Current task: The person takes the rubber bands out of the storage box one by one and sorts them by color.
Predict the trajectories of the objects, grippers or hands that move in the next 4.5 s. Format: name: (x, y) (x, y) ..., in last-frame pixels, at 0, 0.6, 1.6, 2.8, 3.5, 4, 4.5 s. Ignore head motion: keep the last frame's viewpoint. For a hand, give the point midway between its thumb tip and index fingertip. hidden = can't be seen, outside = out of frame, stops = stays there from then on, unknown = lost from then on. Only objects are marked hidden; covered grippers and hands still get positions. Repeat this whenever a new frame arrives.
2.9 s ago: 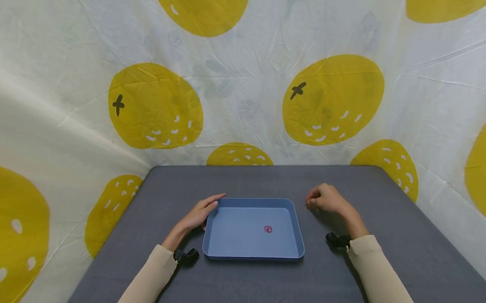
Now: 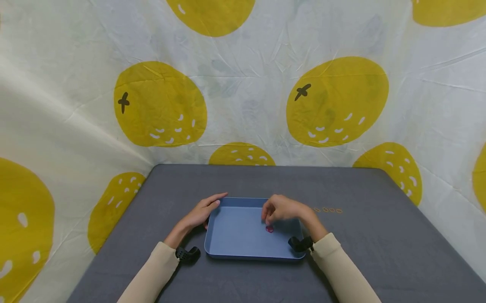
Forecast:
red rubber band: (269, 229) (269, 229) (265, 223) (272, 208) (294, 205) (304, 211) (310, 215)
right hand: (271, 224) (274, 228) (268, 221) (276, 207) (299, 205) (311, 211) (317, 215)

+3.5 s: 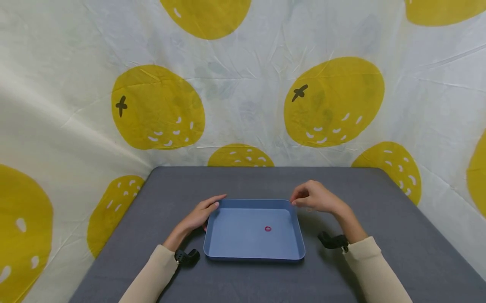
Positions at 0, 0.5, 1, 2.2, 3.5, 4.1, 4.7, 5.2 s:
red rubber band: (292, 205) (302, 212) (308, 216) (313, 223) stops
right hand: (297, 205) (309, 211) (315, 215) (321, 223) (320, 216) (313, 212) (297, 207) (282, 207)

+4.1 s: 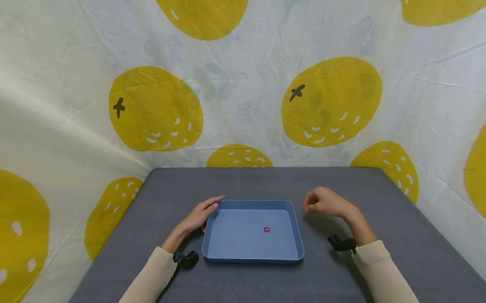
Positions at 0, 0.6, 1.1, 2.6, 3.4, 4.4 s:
right hand: (311, 211) (296, 207) (281, 207) (270, 227) stops

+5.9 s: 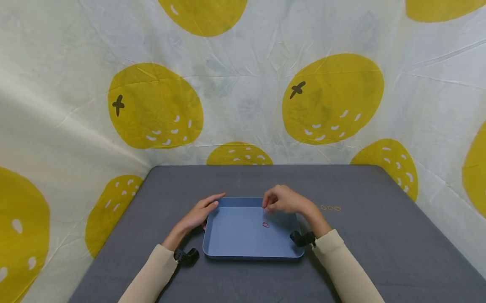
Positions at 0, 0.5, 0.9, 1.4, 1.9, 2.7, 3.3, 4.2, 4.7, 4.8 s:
red rubber band: (266, 211) (268, 209) (281, 208) (299, 205) (315, 209) (320, 218) stops
right hand: (271, 211) (272, 208) (285, 206) (305, 205) (323, 208) (330, 218) (328, 220) (323, 207) (319, 201) (318, 200)

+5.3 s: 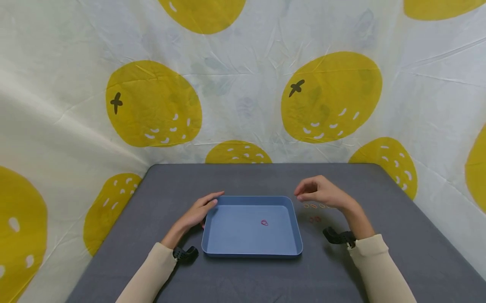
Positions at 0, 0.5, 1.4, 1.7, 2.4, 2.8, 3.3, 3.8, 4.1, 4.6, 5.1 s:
red rubber band: (264, 222) (264, 222) (264, 222) (264, 222) (264, 223) (263, 220) (263, 219) (264, 217) (264, 216) (266, 213) (269, 211)
right hand: (302, 199) (282, 199) (264, 214) (266, 218) (267, 222) (267, 220) (267, 218) (268, 216) (269, 216) (270, 212) (273, 210)

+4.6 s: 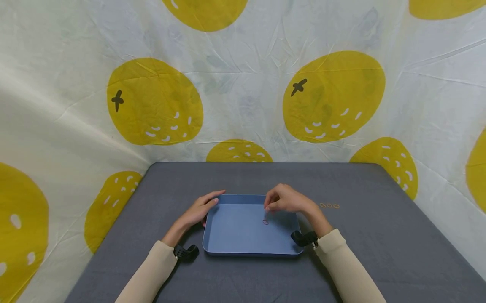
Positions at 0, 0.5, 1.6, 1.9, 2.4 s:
red rubber band: (267, 212) (269, 210) (300, 208) (308, 208) (318, 207)
right hand: (271, 211) (274, 209) (305, 208) (314, 208) (325, 207)

